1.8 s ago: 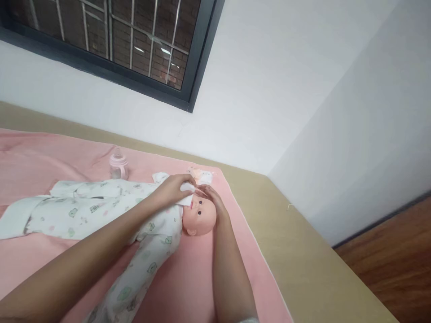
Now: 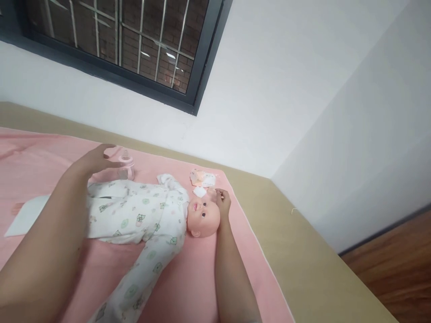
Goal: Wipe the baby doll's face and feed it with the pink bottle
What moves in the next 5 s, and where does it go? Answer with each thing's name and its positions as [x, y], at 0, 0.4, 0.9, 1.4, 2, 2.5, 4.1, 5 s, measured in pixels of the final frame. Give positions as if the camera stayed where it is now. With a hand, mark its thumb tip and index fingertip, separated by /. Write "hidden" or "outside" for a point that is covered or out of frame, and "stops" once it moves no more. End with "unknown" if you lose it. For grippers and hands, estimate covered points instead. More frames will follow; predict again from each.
pink baby bottle: [125, 166] [124, 166] [123, 166] [130, 159] [183, 175] [186, 176] [223, 194] [222, 199]
clear bottle cap: [212, 194] [212, 194] [212, 194] [224, 190] [208, 164] [202, 168] [230, 185] [230, 189]
right hand: [218, 193]/[215, 190] [209, 201]/[213, 188] unknown

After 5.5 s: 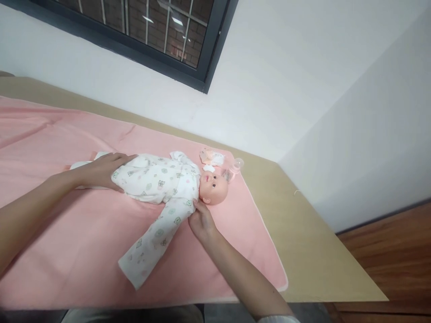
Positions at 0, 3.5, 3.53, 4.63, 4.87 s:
left hand: [129, 185]/[136, 157] [102, 199]/[132, 163] [103, 200]/[133, 164] [168, 162]/[173, 150] [165, 159]/[170, 147]
right hand: [192, 201]/[191, 193] [194, 228]/[193, 210] [195, 229]/[193, 211] [211, 177]/[210, 169] [211, 177]/[209, 173]

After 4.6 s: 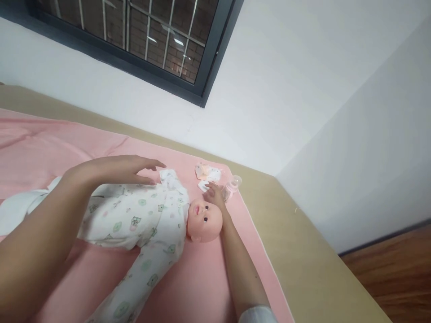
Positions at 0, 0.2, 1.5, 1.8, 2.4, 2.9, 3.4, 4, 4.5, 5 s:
small white wipe: [203, 186] [203, 185] [205, 193] [205, 193] [205, 193] [205, 193] [204, 192] [205, 177] [205, 166] [204, 166]
left hand: [155, 184]/[164, 168] [153, 181]/[161, 165] [148, 187]/[158, 169] [147, 186]/[154, 168] [146, 187]/[152, 167] stops
right hand: [206, 195]/[205, 187] [206, 195]/[204, 189] [229, 187]/[240, 176] [228, 190]/[244, 177] [227, 194]/[238, 174] [229, 183]/[225, 177] [205, 210]/[202, 201] [208, 186]/[210, 170] [204, 177]/[201, 170] [203, 174]/[202, 174]

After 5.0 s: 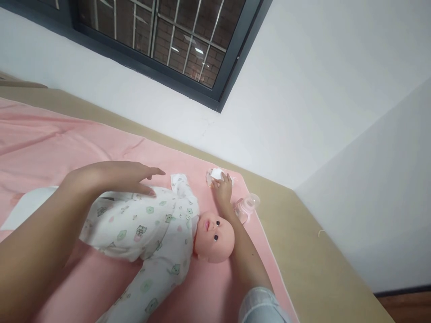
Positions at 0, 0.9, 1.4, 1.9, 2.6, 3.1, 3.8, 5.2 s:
pink baby bottle: [245, 209] [245, 209] [245, 209] [245, 209] [240, 213] [242, 213] [205, 186] [135, 164]
clear bottle cap: [253, 201] [253, 201] [253, 201] [253, 201] [250, 199] [254, 200] [223, 185] [234, 209]
small white wipe: [216, 173] [215, 179] [216, 187] stops
orange and white wipes packet: [217, 179] [214, 185] [214, 192] stops
right hand: [215, 182]/[213, 181] [215, 187]/[212, 190] [218, 198]/[214, 196] [229, 219]/[220, 216] [242, 203]/[252, 188] [244, 203]/[264, 189] [201, 188]/[222, 165] [230, 210]/[239, 202]

